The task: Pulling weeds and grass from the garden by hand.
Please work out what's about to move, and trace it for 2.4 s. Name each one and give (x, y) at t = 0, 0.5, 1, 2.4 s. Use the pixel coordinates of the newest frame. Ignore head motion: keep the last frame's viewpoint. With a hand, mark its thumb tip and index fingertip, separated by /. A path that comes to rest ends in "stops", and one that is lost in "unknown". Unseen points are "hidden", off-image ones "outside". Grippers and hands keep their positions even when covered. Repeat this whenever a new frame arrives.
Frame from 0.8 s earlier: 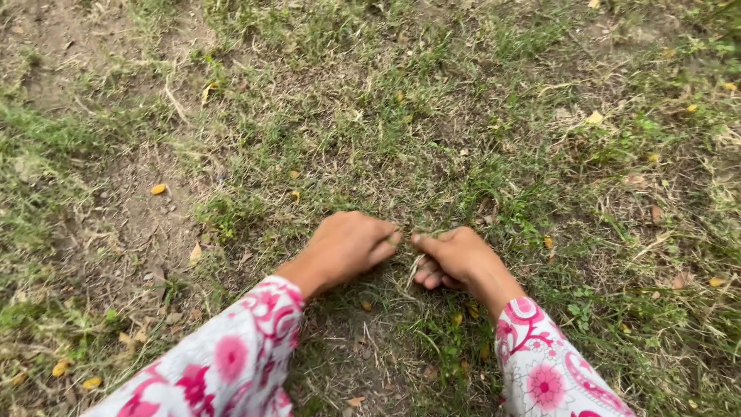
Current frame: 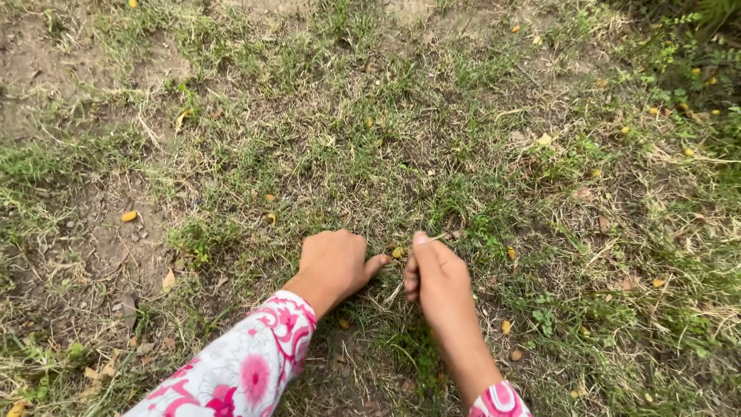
left hand: (388, 259)/(348, 270) (361, 260)/(347, 271) (283, 250)/(282, 243) (163, 349)/(141, 369)
right hand: (417, 240)/(411, 272) (407, 260)/(393, 292) (364, 278)/(394, 285) (275, 267)/(310, 282)

